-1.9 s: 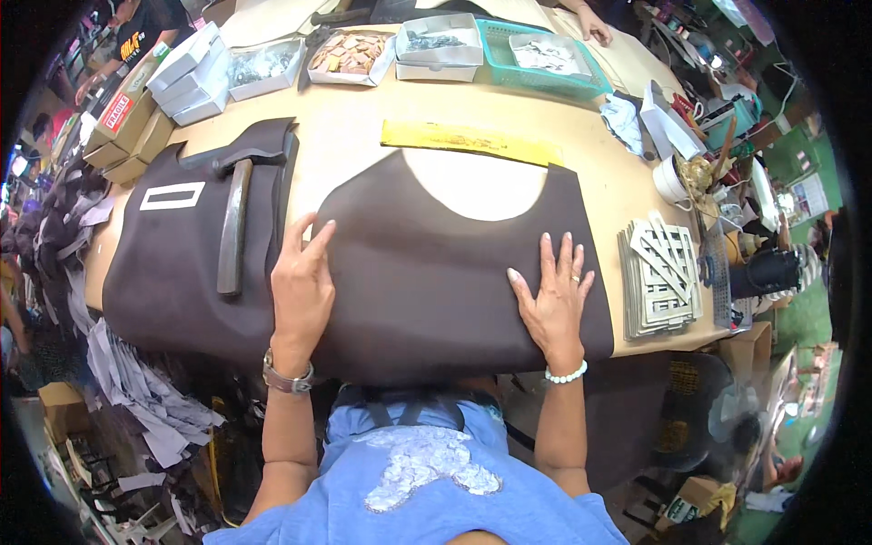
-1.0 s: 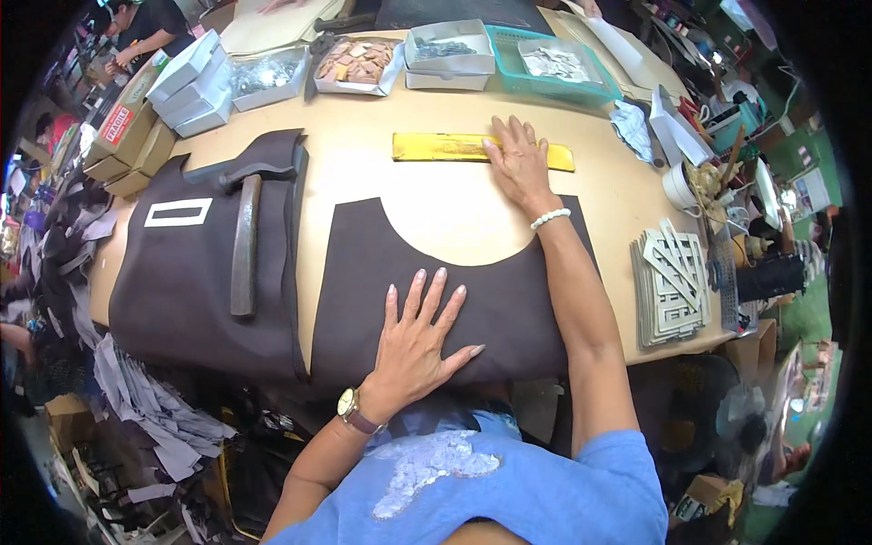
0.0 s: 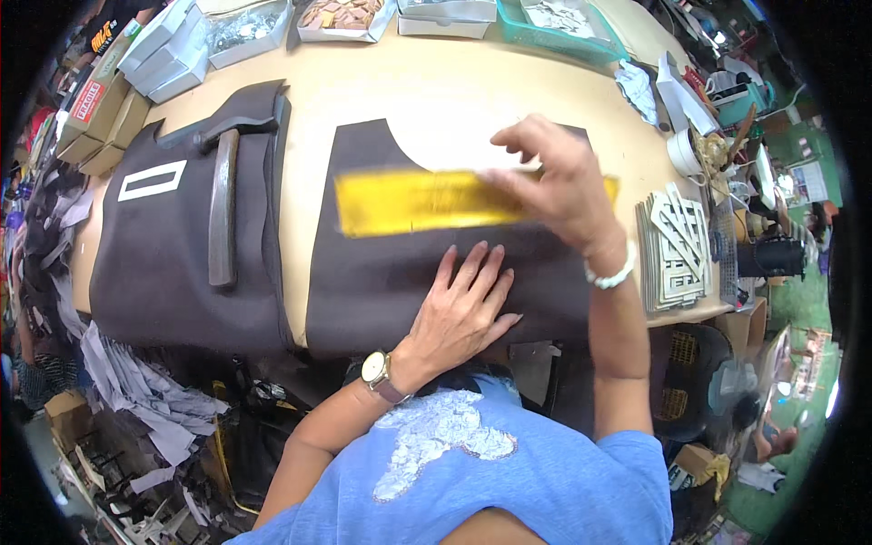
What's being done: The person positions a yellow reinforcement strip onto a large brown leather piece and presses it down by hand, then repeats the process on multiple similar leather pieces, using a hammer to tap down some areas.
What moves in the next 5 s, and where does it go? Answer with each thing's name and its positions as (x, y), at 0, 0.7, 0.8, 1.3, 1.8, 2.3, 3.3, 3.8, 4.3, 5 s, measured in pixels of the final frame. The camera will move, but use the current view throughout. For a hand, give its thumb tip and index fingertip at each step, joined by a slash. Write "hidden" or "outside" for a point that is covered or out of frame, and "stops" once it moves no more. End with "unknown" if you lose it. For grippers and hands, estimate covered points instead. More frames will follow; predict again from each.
long yellow strip: (474, 199) (471, 232) (471, 232) (472, 221) stops
left hand: (508, 317)/(505, 274) (381, 273)/(343, 226) (380, 273)/(344, 225) (383, 272)/(355, 225) (380, 277)/(366, 229) stops
right hand: (495, 163)/(512, 141) (588, 246)/(601, 227) (587, 246)/(600, 225) (593, 248)/(603, 226) (595, 249)/(606, 227) (593, 252)/(605, 229) (578, 251)/(582, 235) (576, 253)/(580, 236) stops

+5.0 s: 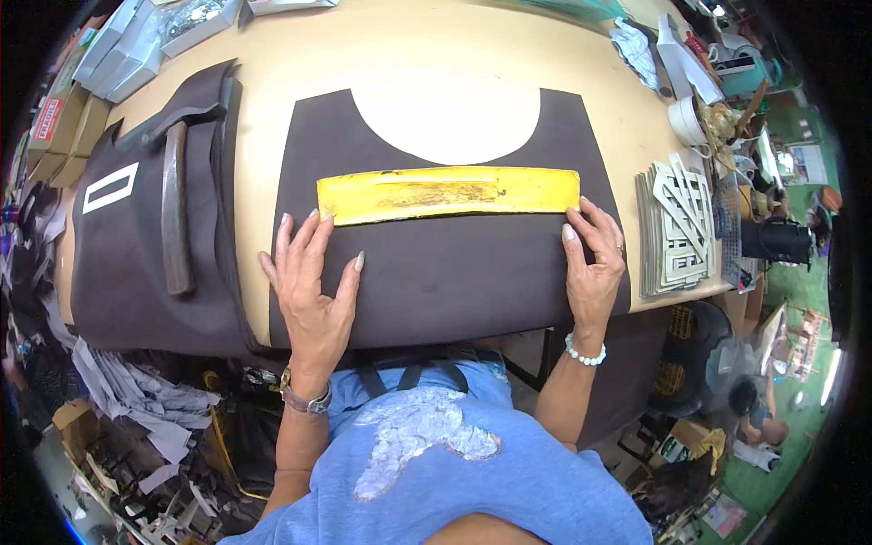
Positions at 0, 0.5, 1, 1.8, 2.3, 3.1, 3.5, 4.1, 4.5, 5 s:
long yellow strip: (448, 192) (447, 191) (450, 190) (454, 190) (471, 188) (450, 192) (440, 192) (446, 192) stops
white rectangular slotted frame: hidden hidden hidden hidden (678, 201) (615, 179) (478, 241) (464, 241) stops
left hand: (353, 263)/(329, 216) (353, 263)/(332, 219) (355, 263)/(336, 219) (348, 244)/(344, 209) (352, 207)/(353, 205) (365, 195)/(370, 194) (374, 219)/(369, 198) (371, 237)/(367, 195) (369, 236)/(368, 195) (374, 237)/(379, 207)
right hand: (564, 231)/(569, 212) (564, 230)/(570, 208) (564, 231)/(572, 209) (557, 220)/(567, 213) (657, 210)/(666, 208) (681, 246)/(695, 223) (544, 242)/(552, 219) (547, 238)/(563, 214) (543, 235)/(567, 209) (538, 238)/(541, 219)

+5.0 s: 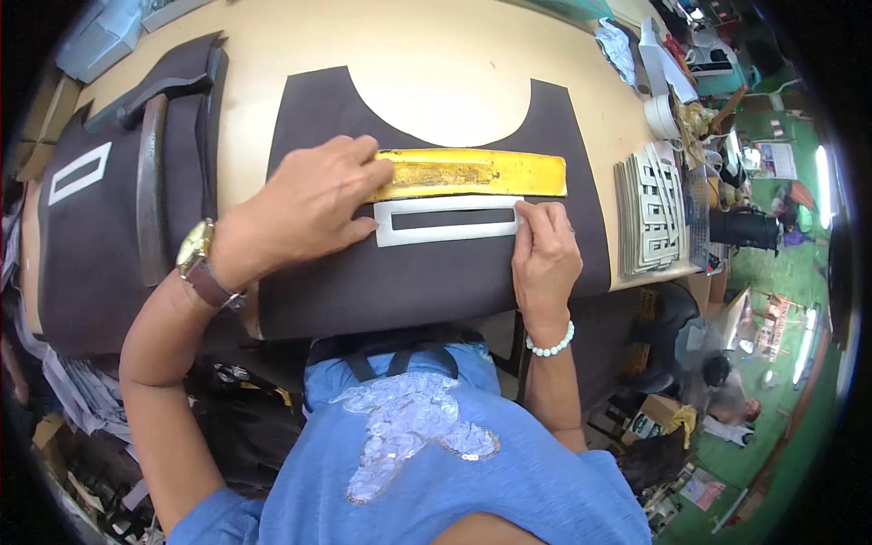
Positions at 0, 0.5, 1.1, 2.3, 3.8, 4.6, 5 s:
dark brown leather piece with curved cutout: (436, 237) (436, 237) (436, 237) (436, 237) (159, 453) (155, 325) (130, 238)
long yellow strip: (444, 173) (460, 44) stops
white rectangular slotted frame: (450, 219) (441, 210) (433, 212) (86, 168) stops
left hand: (365, 217)/(371, 186) (348, 252)/(370, 224) (329, 252)/(372, 225) (322, 245)/(334, 225) unknown
right hand: (523, 219)/(527, 201) (392, 242)/(384, 198) (527, 233)/(523, 190) (536, 221)/(528, 203) (309, 530)/(124, 476) (145, 244)/(138, 205) (173, 82)/(197, 42)

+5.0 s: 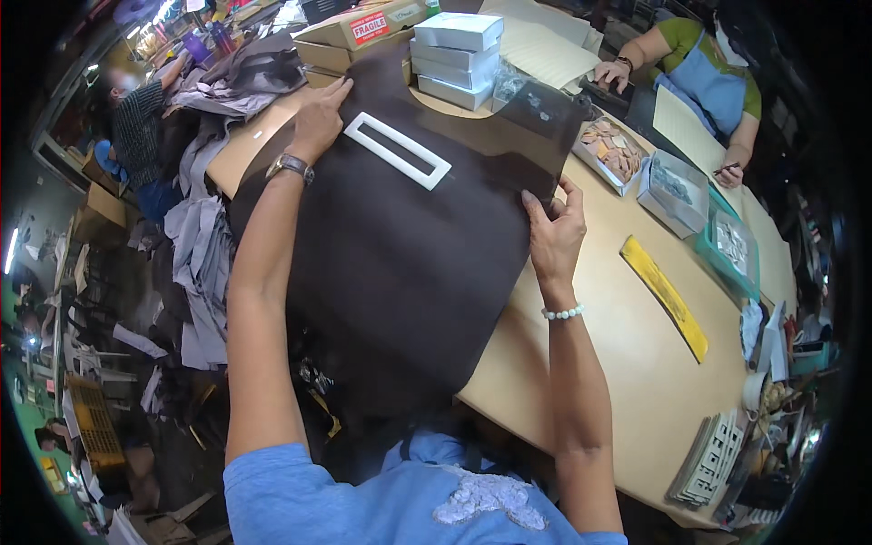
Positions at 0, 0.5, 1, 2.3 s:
left hand: (330, 107)/(349, 82) (353, 112)/(346, 90) (409, 152)/(403, 131) (437, 173)/(413, 140)
right hand: (525, 195)/(547, 179) (519, 202)/(552, 189) (523, 198)/(551, 188) (585, 188)/(613, 166)

